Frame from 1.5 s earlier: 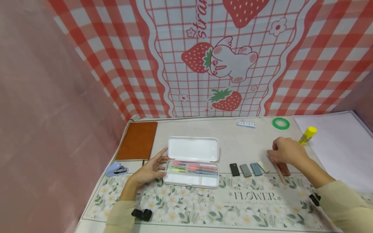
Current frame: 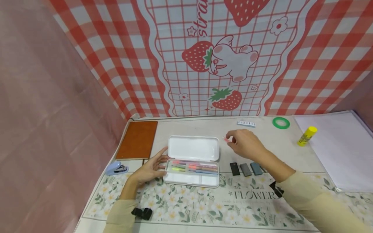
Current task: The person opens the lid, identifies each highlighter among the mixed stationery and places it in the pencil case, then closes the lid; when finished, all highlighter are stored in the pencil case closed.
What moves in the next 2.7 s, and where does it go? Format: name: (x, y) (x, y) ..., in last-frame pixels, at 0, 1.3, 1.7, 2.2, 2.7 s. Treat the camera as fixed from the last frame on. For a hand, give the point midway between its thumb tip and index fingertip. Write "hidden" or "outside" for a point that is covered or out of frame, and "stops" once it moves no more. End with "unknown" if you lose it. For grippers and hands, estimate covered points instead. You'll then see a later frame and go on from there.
pink highlighter: (234, 145) (192, 162) stops
left hand: (167, 159) (167, 159) (167, 159) (167, 159) (163, 151)
right hand: (226, 141) (189, 161) (191, 157) (215, 136) (214, 151)

